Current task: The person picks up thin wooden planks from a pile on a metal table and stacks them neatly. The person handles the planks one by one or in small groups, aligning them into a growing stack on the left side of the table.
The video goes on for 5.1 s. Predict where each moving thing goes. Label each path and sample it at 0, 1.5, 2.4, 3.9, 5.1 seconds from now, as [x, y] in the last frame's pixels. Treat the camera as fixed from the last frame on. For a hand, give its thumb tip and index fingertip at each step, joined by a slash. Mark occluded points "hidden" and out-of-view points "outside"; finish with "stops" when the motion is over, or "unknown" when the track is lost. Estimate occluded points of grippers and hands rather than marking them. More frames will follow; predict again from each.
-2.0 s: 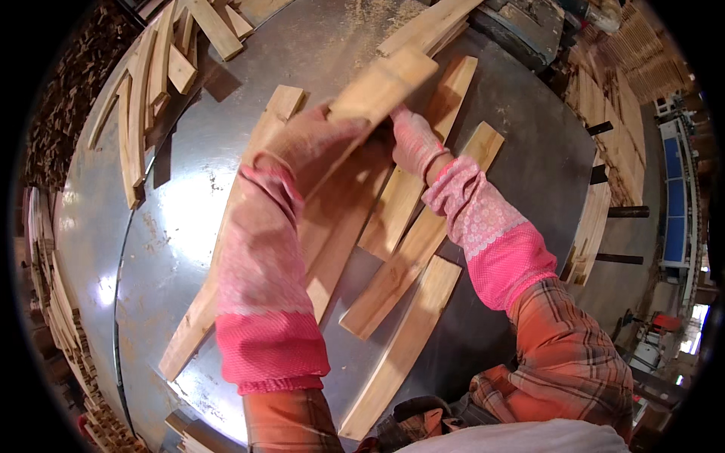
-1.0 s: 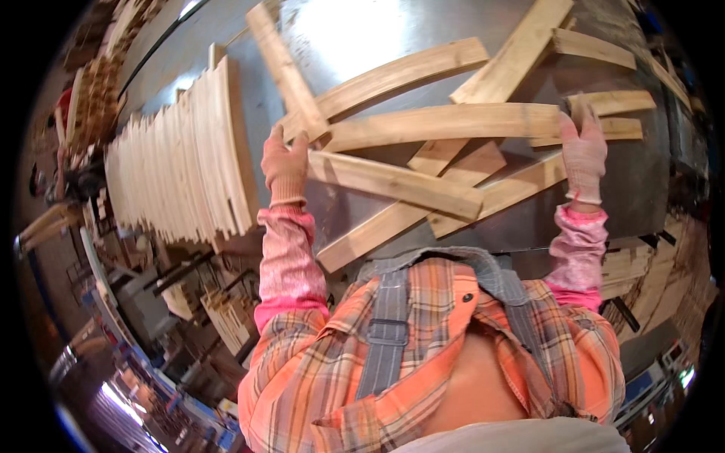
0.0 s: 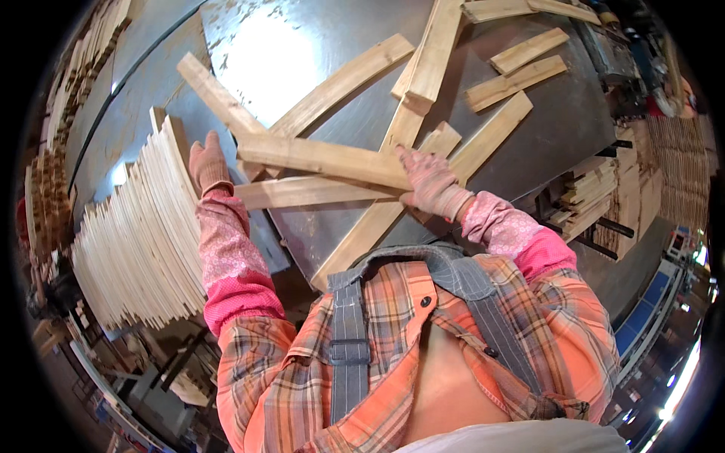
curved pale wooden plank: [326, 160] [242, 182] [223, 190] [223, 190] hidden
curved pale wooden plank: [331, 93] [233, 179] hidden hidden hidden
pale wooden plank: [222, 104] [217, 188] hidden hidden hidden
knotted wooden plank: [317, 190] [234, 185] hidden hidden hidden
wide wooden plank: [379, 215] [379, 215] [402, 203] [420, 120] [220, 226]
bark-marked wooden plank: [487, 140] [487, 140] [480, 160] [497, 89] [497, 89]
pale wooden plank: [436, 48] [436, 48] [436, 48] [428, 62] [266, 163]
left hand: [217, 133]/[208, 143] [226, 221]/[213, 216] [340, 272]/[335, 229] [427, 141]/[407, 135] [268, 269]/[259, 256]
right hand: [407, 197]/[403, 150] [255, 241]/[263, 229] [479, 145]/[500, 156] [428, 74]/[471, 55] [294, 225]/[294, 194]

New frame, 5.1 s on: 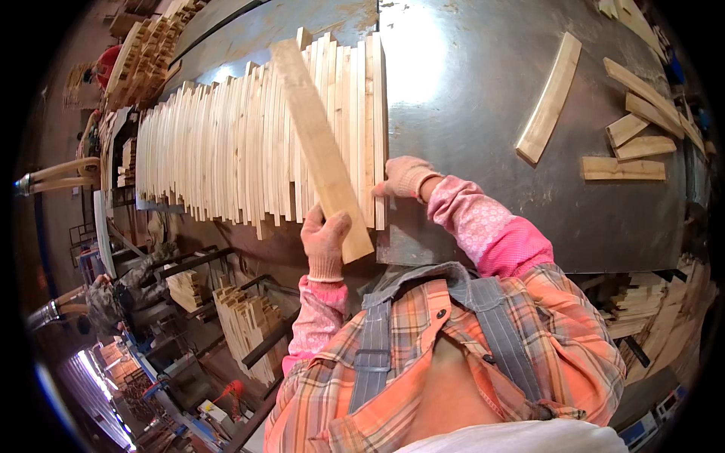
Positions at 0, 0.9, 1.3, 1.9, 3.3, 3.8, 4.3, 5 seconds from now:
wide wooden plank: [322, 153] [608, 192] [637, 254] hidden [616, 294] stops
bark-marked wooden plank: [623, 169] [623, 169] [623, 169] [623, 169] [623, 169] [623, 169] [582, 171] [579, 163]
knotted wooden plank: [646, 147] [646, 147] [646, 147] [646, 147] [646, 147] [646, 147] [646, 147] [629, 146]
pale wooden plank: [628, 129] [628, 129] [628, 129] [628, 129] [628, 129] [628, 129] [628, 129] [650, 150]
tan wooden plank: [551, 99] [551, 99] [551, 99] [473, 107] [369, 129] [350, 131] [348, 133] hidden
curved wooden plank: [640, 85] [640, 85] [542, 40] [478, 54] [355, 138] [336, 140] [308, 149] [308, 149]
curved yellowish wooden plank: hidden [675, 116] [675, 116] [557, 49] [629, 218] [645, 258] [634, 268] [634, 268]
left hand: [342, 214]/[339, 199] [536, 66]/[526, 36] [482, 55]/[468, 22] [478, 110]/[448, 92] [353, 149]/[370, 150] [345, 164]/[337, 161] [374, 106]/[355, 82] [588, 89]/[588, 81]
right hand: [381, 192]/[393, 167] [613, 259]/[611, 254] [627, 263]/[628, 268] [585, 79]/[590, 56] [613, 240]/[607, 231] [639, 256]/[634, 257] [601, 165]/[610, 174] [605, 154]/[617, 159]

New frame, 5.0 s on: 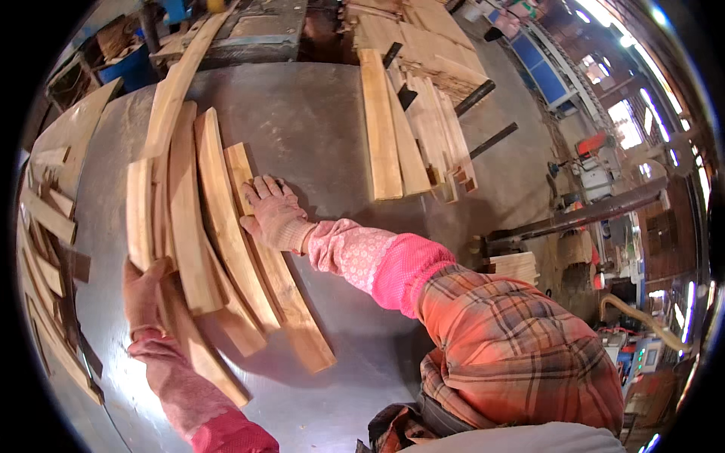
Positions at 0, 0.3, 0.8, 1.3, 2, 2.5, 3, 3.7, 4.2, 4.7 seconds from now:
bark-marked wooden plank: [275, 263] [294, 313] [395, 390] stops
knotted wooden plank: [229, 221] [243, 282] [349, 421] [337, 418] [337, 400] [348, 425] stops
pale wooden plank: [230, 306] [262, 359] [354, 444] stops
knotted wooden plank: [141, 213] [169, 330] outside outside outside outside outside outside hidden hidden
tan wooden plank: [198, 345] [198, 345] [198, 345] [198, 345] [198, 345] [198, 345] [198, 345] [198, 345] [354, 417] outside
bunch of wooden planks: [181, 187] [198, 253] [268, 420] [268, 420] [268, 420] [253, 439] outside outside outside outside
left hand: [164, 255]/[153, 241] [215, 335]/[190, 325] outside outside outside outside outside outside outside outside
right hand: [252, 216]/[253, 182] [261, 278]/[247, 246] [363, 420]/[328, 398] [384, 428]/[355, 413] [405, 403]/[398, 414] outside/[167, 424] [313, 448]/[289, 430] outside outside outside

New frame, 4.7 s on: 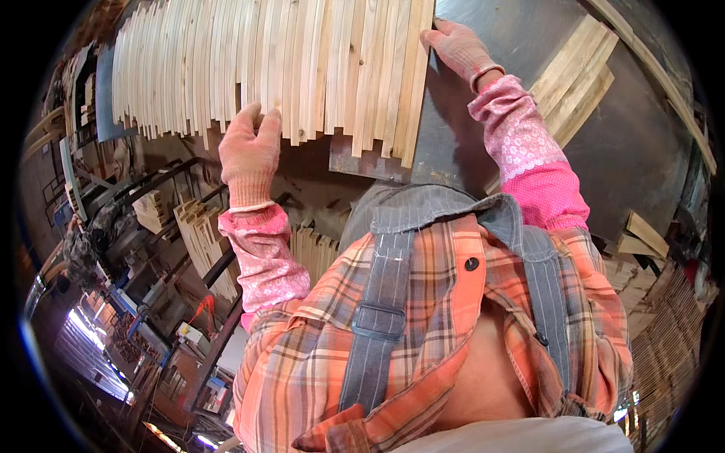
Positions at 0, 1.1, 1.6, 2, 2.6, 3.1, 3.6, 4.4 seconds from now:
bark-marked wooden plank: [572, 118] [533, 114] [506, 121] [520, 123] [438, 50] [439, 21] [436, 3] [253, 3]
knotted wooden plank: [572, 88] [537, 86] [487, 87] [472, 73] [395, 36] [418, 19] [419, 9] hidden
pale wooden plank: [557, 77] [530, 75] [474, 79] [457, 63] [377, 33] [400, 17] [397, 11] hidden
tan wooden plank: [417, 74] [383, 60] [383, 60] [383, 60] [383, 60] hidden hidden hidden
bunch of wooden planks: [383, 70] [383, 70] [383, 70] [383, 70] [383, 70] [350, 27] [344, 23] hidden
row of stacked planks: [266, 68] [266, 68] [266, 68] [266, 68] [266, 68] [256, 39] [231, 40] [172, 32]
left hand: [273, 112]/[258, 107] [518, 150]/[489, 96] [458, 138]/[471, 128] [439, 132]/[449, 126] [444, 147]/[435, 101] [446, 114]/[409, 61] [439, 112]/[410, 64] [252, 69]/[227, 55]
right hand: [428, 33]/[431, 29] [531, 128]/[525, 127] [511, 139]/[506, 131] [528, 132]/[525, 122] [434, 73]/[464, 52] [431, 60]/[447, 69] [423, 45]/[435, 46] outside

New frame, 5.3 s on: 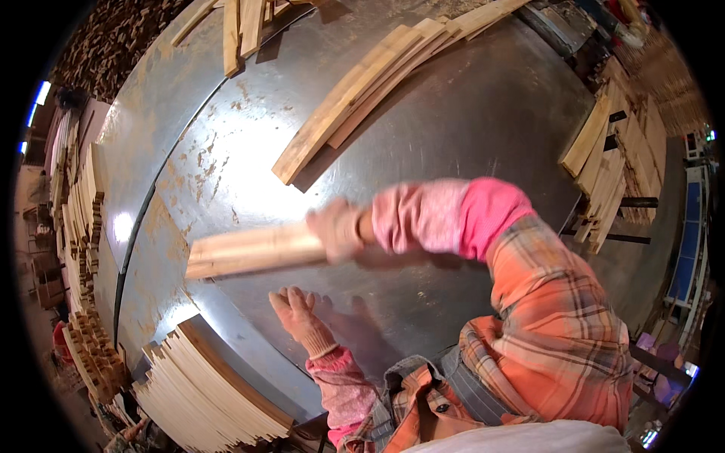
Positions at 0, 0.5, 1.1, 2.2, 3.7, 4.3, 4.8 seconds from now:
bunch of pale planks: [278, 247] [292, 300] [292, 295] [332, 328] [255, 380] stops
curved tan wooden plank: [343, 100] [332, 110] [336, 114] [329, 307] [265, 376] stops
curved wooden plank: [385, 91] [385, 91] [385, 91] [385, 91] [318, 296] [334, 258] [344, 248]
pale wooden plank: hidden hidden hidden [426, 77] [373, 85] [350, 244] [352, 238]
tan wooden plank: hidden hidden hidden hidden [448, 117] [448, 117] [428, 189]
left hand: [296, 290]/[293, 288] [303, 301]/[293, 304] [307, 289]/[297, 300] [316, 305]/[297, 297] [320, 286]/[311, 286] [348, 251]/[315, 259] [359, 236]/[310, 250]
right hand: [338, 246]/[322, 226] [356, 95]/[332, 62] [404, 84]/[361, 64] [401, 262]/[394, 239] [372, 177]/[396, 129] [407, 247]/[402, 200] [402, 253]/[387, 217]

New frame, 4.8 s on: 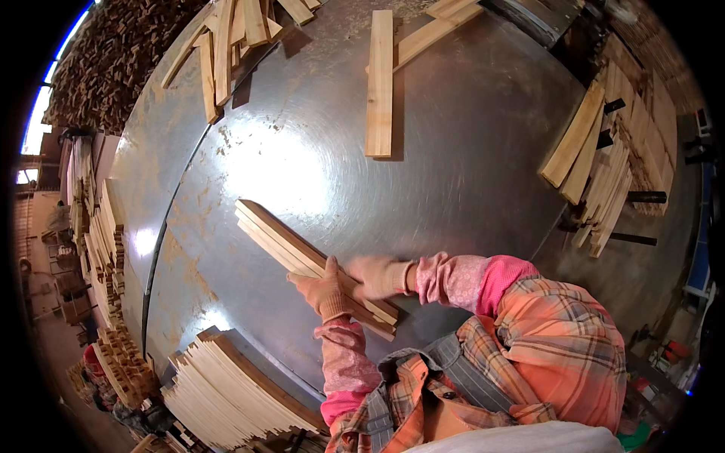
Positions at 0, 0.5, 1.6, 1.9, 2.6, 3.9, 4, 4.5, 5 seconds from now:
curved wooden plank: [310, 277] [310, 274] [307, 269] [314, 279] [254, 395] hidden hidden hidden hidden
pale wooden plank: [315, 270] [315, 266] [315, 262] [321, 272] [258, 390] hidden hidden hidden hidden
tan wooden plank: [319, 259] [320, 250] [292, 236] [314, 282] hidden hidden hidden hidden hidden
pale wooden plank: [379, 84] [370, 92] [314, 242] [323, 272] [273, 419] hidden hidden hidden hidden
yellowish wooden plank: [421, 41] [421, 41] [369, 104] [369, 201] [348, 292] hidden hidden hidden hidden
curved wooden plank: hidden hidden [443, 10] [443, 10] [443, 10] [443, 10] [443, 10] [292, 134] [321, 140]
left hand: [328, 263]/[292, 275] [329, 265]/[291, 277] [341, 261]/[291, 276] [326, 263]/[298, 267] [269, 368]/[270, 362] [292, 324]/[273, 316] [312, 314]/[294, 304] [342, 303]/[331, 293] [314, 233]/[320, 234]
right hand: [358, 280]/[348, 247] [369, 162]/[384, 126] [380, 184]/[376, 157] [404, 265]/[393, 242] [389, 274]/[392, 231] [344, 223]/[340, 204] [336, 185]/[330, 168] [304, 138]/[299, 128] [323, 186]/[324, 182]

